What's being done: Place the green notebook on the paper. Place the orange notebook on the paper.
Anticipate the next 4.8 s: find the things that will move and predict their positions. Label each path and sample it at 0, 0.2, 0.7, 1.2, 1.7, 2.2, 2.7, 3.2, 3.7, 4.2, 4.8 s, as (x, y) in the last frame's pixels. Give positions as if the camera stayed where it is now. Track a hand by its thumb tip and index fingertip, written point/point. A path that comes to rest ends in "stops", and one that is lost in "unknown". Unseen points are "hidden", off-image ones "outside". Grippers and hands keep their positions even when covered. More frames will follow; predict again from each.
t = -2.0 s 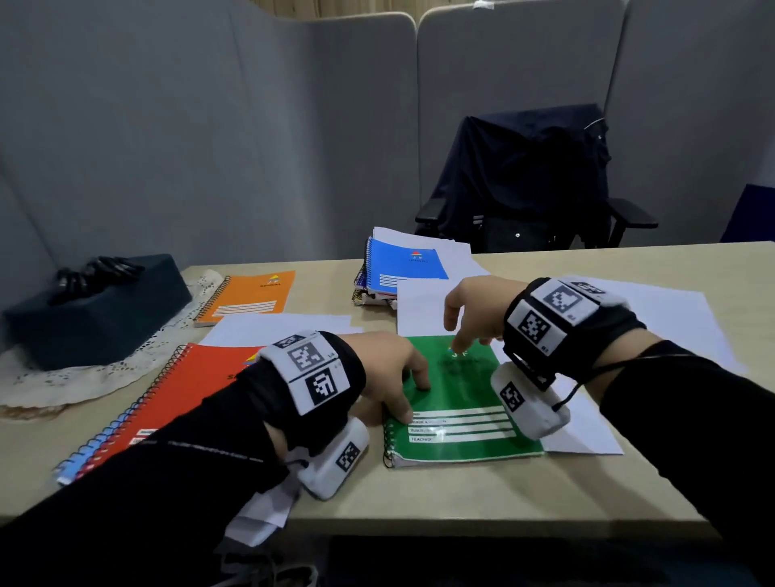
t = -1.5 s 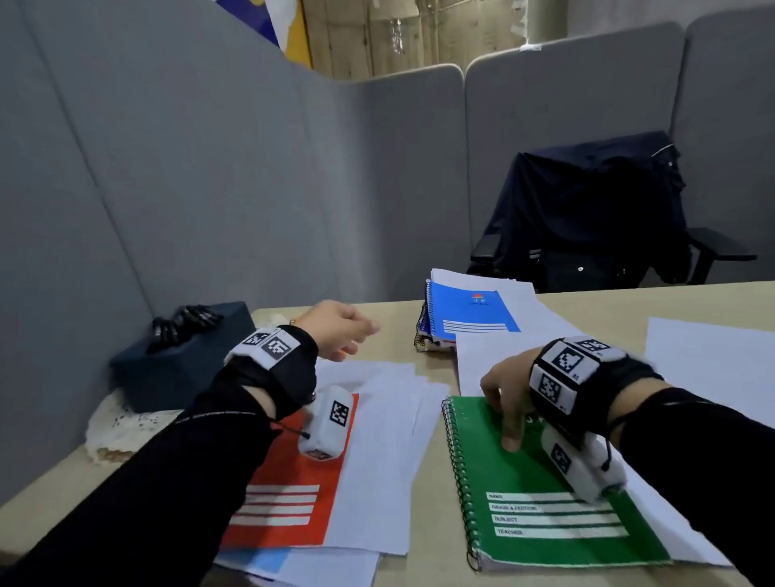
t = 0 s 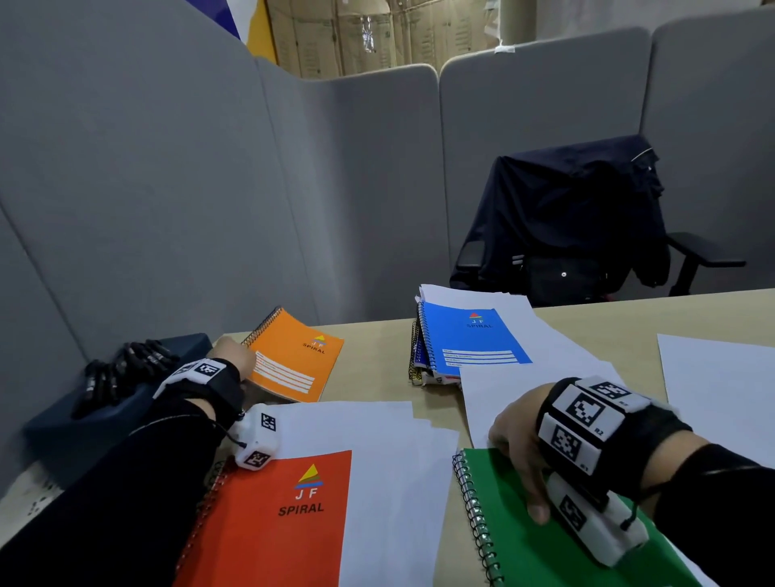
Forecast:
orange spiral notebook: hidden (285, 332) (363, 328) (531, 447) outside (663, 575) outside outside outside (571, 535) (552, 516)
loose white paper sheet: (724, 390) (724, 390) (724, 390) (724, 390) (724, 390) (750, 390) (756, 385) (698, 359) (575, 440) (607, 434) (611, 436)

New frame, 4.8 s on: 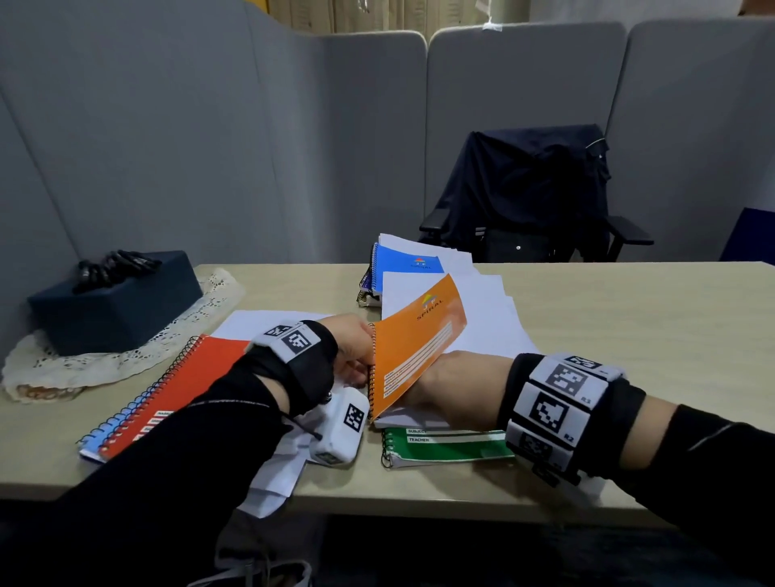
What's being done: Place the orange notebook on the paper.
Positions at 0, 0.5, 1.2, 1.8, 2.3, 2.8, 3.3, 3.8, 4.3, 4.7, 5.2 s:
orange spiral notebook: (415, 345) (428, 354) (434, 389) (445, 428) (448, 400) (522, 378) (650, 384) (692, 379) (670, 327) (701, 313) (759, 303)
loose white paper sheet: (478, 321) (490, 323) (434, 304) (443, 285) (462, 271) (560, 277) (689, 303) (770, 303) (701, 342) (699, 331) (724, 319)
left hand: (364, 360)/(377, 351) (375, 367)/(383, 344) (397, 370)/(389, 346) (404, 366)/(390, 342) (396, 328)/(401, 304) (491, 312)/(495, 310) (586, 337)/(588, 332) (599, 339)/(577, 309) (613, 327)/(581, 299) (622, 311)/(590, 289) (628, 307)/(593, 283)
right hand: (412, 407)/(401, 408) (406, 459)/(413, 426) (436, 355)/(434, 333) (429, 359)/(422, 332) (438, 324)/(434, 317) (521, 339)/(516, 334) (633, 367)/(616, 333) (738, 365)/(669, 313) (694, 318)/(684, 291) (716, 301)/(704, 288) (748, 291)/(756, 283)

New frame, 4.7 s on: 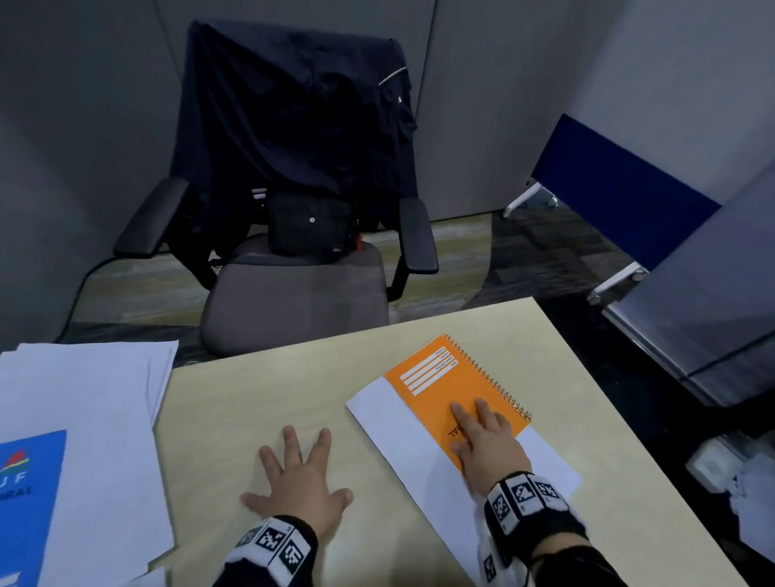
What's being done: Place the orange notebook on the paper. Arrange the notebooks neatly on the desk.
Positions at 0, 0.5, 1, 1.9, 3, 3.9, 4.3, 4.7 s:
dark green spiral notebook with paper inside: hidden hidden hidden outside outside outside (616, 586) (637, 576)
orange spiral notebook: (458, 397) (518, 348) (528, 342) stops
loose white paper sheet: (436, 472) (481, 391) (490, 385) (527, 412) stops
left hand: (347, 487)/(325, 427) (360, 468)/(334, 407) (359, 465)/(334, 404) outside outside outside/(311, 528) outside/(306, 518) outside/(302, 526)
right hand: (456, 437)/(454, 400) (502, 371)/(514, 348) (510, 364)/(524, 342) outside outside outside/(574, 538) outside/(607, 529) outside/(589, 529)

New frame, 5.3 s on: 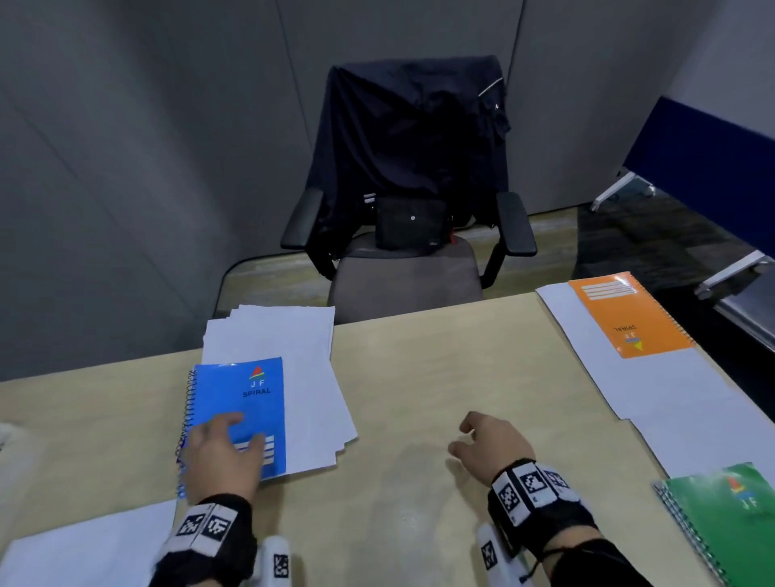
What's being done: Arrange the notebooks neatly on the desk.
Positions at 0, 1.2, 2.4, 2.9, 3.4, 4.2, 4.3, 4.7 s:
light blue spiral notebook with paper inside: (236, 418) (306, 396) (526, 335) (529, 328) stops
pink spiral notebook with paper inside: hidden (237, 403) (237, 403) (237, 403) (248, 418) (332, 503) (357, 531) (434, 582)
left hand: (258, 440)/(241, 426) (280, 370)/(274, 362) (431, 420)/(420, 374) (388, 390)/(383, 378) (250, 458)/(195, 448) (302, 549)/(298, 525) (328, 571)/(314, 557) (382, 579)/(377, 523)
right hand: (452, 441)/(462, 427) (379, 381)/(360, 323) (569, 349)/(581, 345) (545, 346)/(567, 330) (422, 405)/(429, 398) (407, 493)/(411, 482) (411, 508)/(412, 487) outside/(438, 512)

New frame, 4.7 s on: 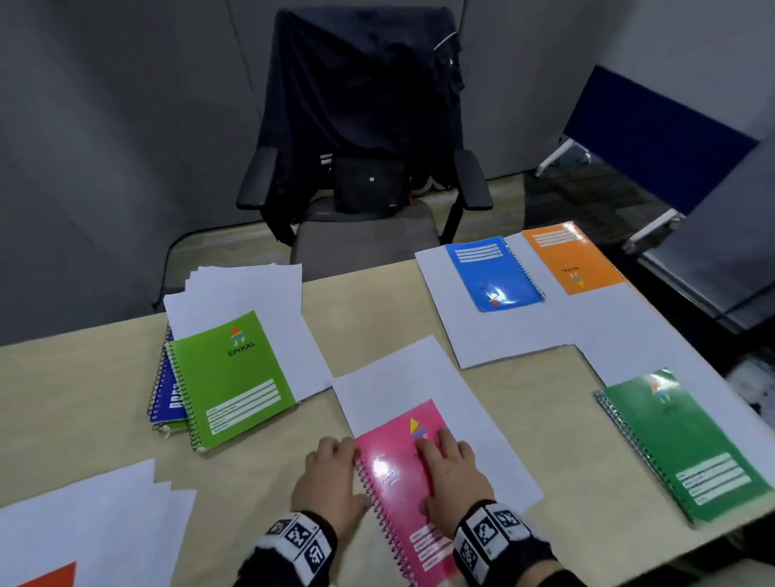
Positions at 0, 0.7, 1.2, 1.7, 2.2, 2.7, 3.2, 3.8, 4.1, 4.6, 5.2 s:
pink spiral notebook with paper inside: (418, 490) (538, 499) (560, 489) (543, 467) (543, 448) (560, 473) (537, 428) stops
lime green spiral notebook with paper inside: (231, 379) (231, 379) (231, 379) (231, 379) (232, 375) (232, 376) (218, 363) (331, 340) (395, 291) (404, 296) (406, 291)
dark blue spiral notebook with paper inside: (167, 390) (167, 390) (167, 390) (167, 390) (167, 390) (167, 390) (167, 390) (167, 390) (167, 390) (167, 390) (216, 359)
left hand: (370, 497)/(361, 452) (488, 500)/(487, 448) (511, 489)/(505, 439) (425, 429)/(419, 403) (221, 425)/(185, 431) (215, 416)/(191, 426) (180, 355)/(174, 366) (277, 298)/(276, 280) (273, 321)/(270, 309) (265, 343)/(256, 336) (199, 369)/(164, 360)
right hand: (426, 498)/(417, 436) (538, 504)/(538, 432) (561, 456)/(568, 423) (505, 425)/(503, 410) (445, 452)/(446, 430) (503, 474)/(495, 420) (399, 382)/(401, 347) (374, 326)/(372, 322) (422, 305)/(426, 300) (436, 307)/(451, 295) (371, 341)/(384, 320)

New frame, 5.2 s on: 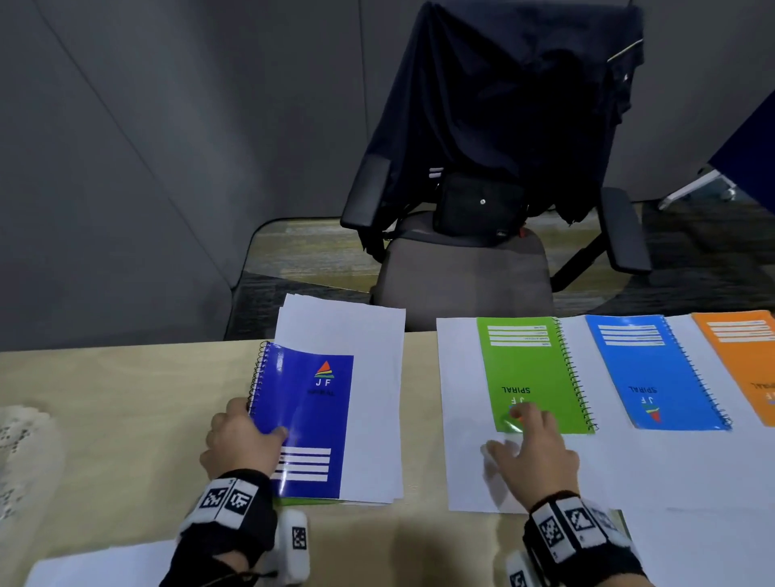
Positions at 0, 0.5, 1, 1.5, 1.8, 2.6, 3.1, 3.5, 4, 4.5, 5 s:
dark blue spiral notebook with paper inside: (303, 420) (302, 443) (388, 533) outside outside outside outside outside outside outside outside
small red spiral notebook with paper inside: hidden hidden (298, 423) (298, 423) (298, 423) (298, 423) (298, 423) (297, 419) (303, 415) (323, 544) outside
left hand: (283, 429)/(248, 410) (257, 466)/(251, 444) (343, 586)/(344, 561) outside outside outside (368, 572)/(352, 563) (268, 483)/(251, 471) (259, 459)/(250, 449) outside/(277, 577) outside
right hand: (489, 443)/(508, 416) (542, 567)/(556, 553) outside outside outside outside outside/(566, 581) (502, 568)/(508, 547) (451, 517)/(455, 500) (437, 574)/(445, 554) outside

